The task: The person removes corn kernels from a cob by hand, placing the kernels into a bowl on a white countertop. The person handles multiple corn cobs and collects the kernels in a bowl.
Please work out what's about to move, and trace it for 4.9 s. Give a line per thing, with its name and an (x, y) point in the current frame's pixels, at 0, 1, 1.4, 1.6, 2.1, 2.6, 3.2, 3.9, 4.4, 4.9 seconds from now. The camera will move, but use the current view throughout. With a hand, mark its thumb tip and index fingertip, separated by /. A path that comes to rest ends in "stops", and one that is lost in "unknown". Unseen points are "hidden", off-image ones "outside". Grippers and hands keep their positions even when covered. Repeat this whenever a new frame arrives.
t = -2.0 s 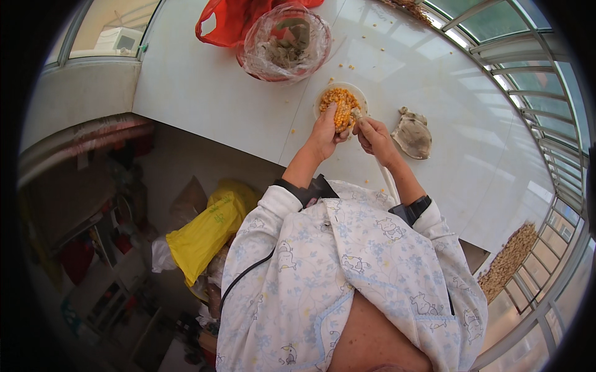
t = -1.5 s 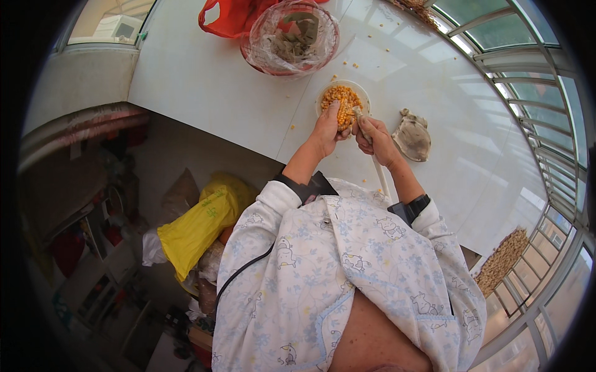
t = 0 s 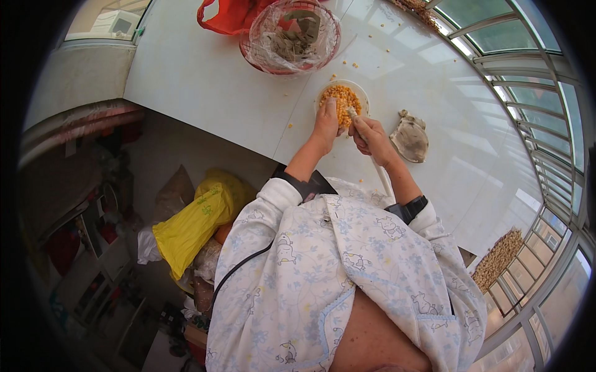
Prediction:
long white stick: (373, 160) (342, 117) (341, 114) (391, 143) (343, 102) (377, 160) (371, 152) (379, 156) (355, 97) (354, 97)
left hand: (330, 98)/(342, 103) (327, 103)/(338, 109) (323, 99)/(331, 100) (327, 101)/(338, 108) (324, 98)/(336, 98) (327, 95)/(343, 96) (329, 92)/(342, 94) (328, 91)/(342, 93) stops
right hand: (357, 117)/(354, 135) (342, 119)/(344, 125) (342, 115)/(347, 122) (342, 119)/(351, 122) (345, 105)/(343, 116) (357, 107)/(354, 123) (359, 103)/(354, 121) (359, 98)/(352, 110) stops

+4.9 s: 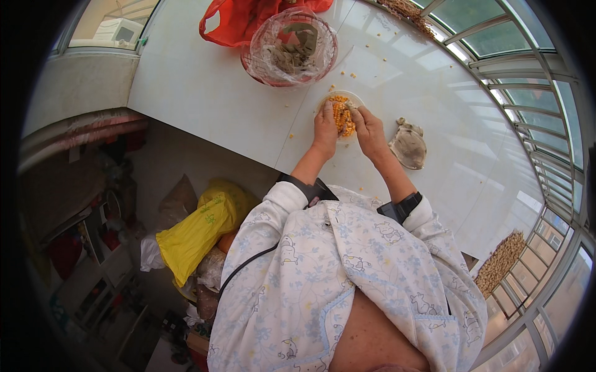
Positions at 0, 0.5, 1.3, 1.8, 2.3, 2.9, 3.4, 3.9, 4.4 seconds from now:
long white stick: (352, 107) (350, 107) (356, 99) (353, 103) (348, 104) (387, 102) (411, 99) (353, 111) (355, 115)
right hand: (354, 111)/(353, 118) (354, 110)/(351, 121) (360, 103)/(356, 113) (357, 107)/(353, 117) (353, 107)/(352, 113) (387, 107)/(391, 114) (408, 105)/(411, 109) (356, 118)/(350, 120) (356, 119)/(350, 128)

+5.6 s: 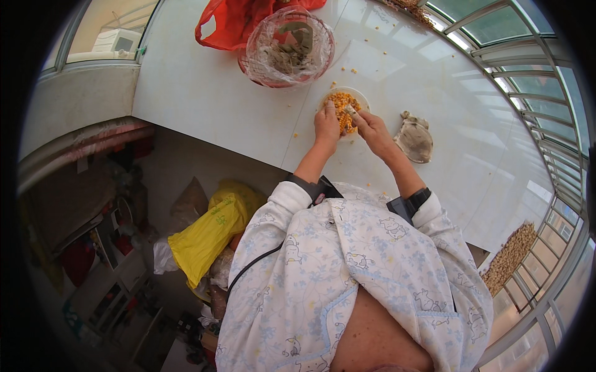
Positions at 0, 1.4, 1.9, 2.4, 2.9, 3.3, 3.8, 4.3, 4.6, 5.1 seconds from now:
long white stick: (351, 111) (386, 156) (346, 109) (338, 114) (347, 108) (344, 107) (386, 156) (337, 110) (350, 104) (399, 94)
left hand: (329, 102)/(338, 105) (324, 104)/(328, 103) (326, 103)/(338, 106) (326, 106)/(337, 109) (329, 101)/(342, 105) (329, 104)/(341, 106) (328, 103)/(340, 105) (326, 103)/(335, 106) (330, 101)/(337, 101) (344, 103)/(348, 96)
right hand: (354, 116)/(353, 126) (342, 120)/(347, 120) (349, 112)/(348, 123) (343, 120)/(347, 123) (349, 113)/(349, 120) (347, 115)/(351, 119) (343, 120)/(349, 124) (341, 116)/(345, 120) (352, 110)/(353, 113) (394, 97)/(400, 98)

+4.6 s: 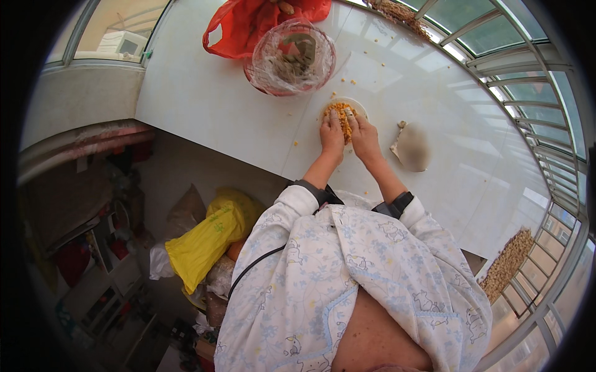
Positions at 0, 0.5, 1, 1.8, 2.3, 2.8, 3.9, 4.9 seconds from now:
long white stick: (349, 114) (396, 105) (389, 147) stops
left hand: (330, 111)/(337, 112) (343, 113)/(347, 106) (329, 108)/(338, 106) (346, 114)/(352, 113) (348, 114)/(355, 112) (351, 113)/(359, 112) (348, 116)/(359, 113) (354, 121)/(359, 116)
right hand: (351, 120)/(352, 123) (391, 108)/(398, 108) (342, 138)/(349, 114) (349, 137)/(357, 116) (346, 140)/(357, 113) stops

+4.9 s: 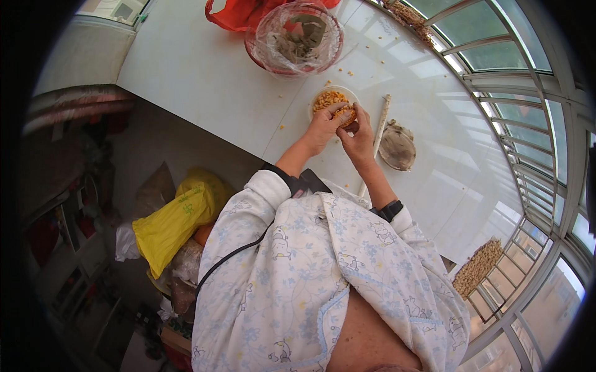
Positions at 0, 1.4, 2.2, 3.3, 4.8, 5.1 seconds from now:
left hand: (347, 111)/(352, 107) (350, 110)/(350, 106) (346, 110)/(348, 111) (342, 108)/(340, 97) (330, 108)/(335, 106) (333, 109)/(340, 107)
right hand: (339, 128)/(355, 103) (336, 131)/(354, 103) (335, 131)/(354, 102) (344, 126)/(354, 106) (336, 126)/(342, 111) (339, 127)/(343, 112)

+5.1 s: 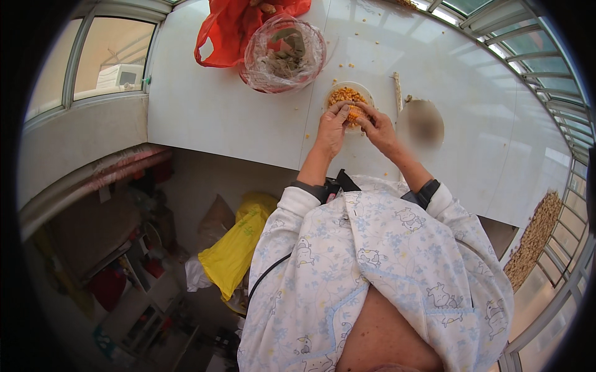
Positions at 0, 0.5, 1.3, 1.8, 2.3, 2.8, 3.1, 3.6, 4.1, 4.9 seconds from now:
yellow corn cob: (354, 115) (354, 109) (355, 112) (357, 111) (360, 109) (362, 106) (361, 105) (357, 106) (360, 106) (362, 107)
left hand: (346, 106)/(352, 102) (339, 101)/(348, 95) (345, 100)/(352, 97) (347, 100)/(357, 98) (354, 97)/(365, 99) (355, 95)/(366, 94) (352, 96)/(364, 95) (356, 98)/(363, 92) (352, 98)/(360, 91) (348, 99)/(356, 93)
right hand: (358, 121)/(357, 105) (356, 116)/(360, 94) (357, 115)/(355, 104) (357, 119)/(360, 98) (360, 120)/(366, 94) (361, 117)/(365, 91) (362, 115)/(365, 92) (362, 115)/(363, 93) (363, 113)/(361, 93) (364, 107)/(362, 98)

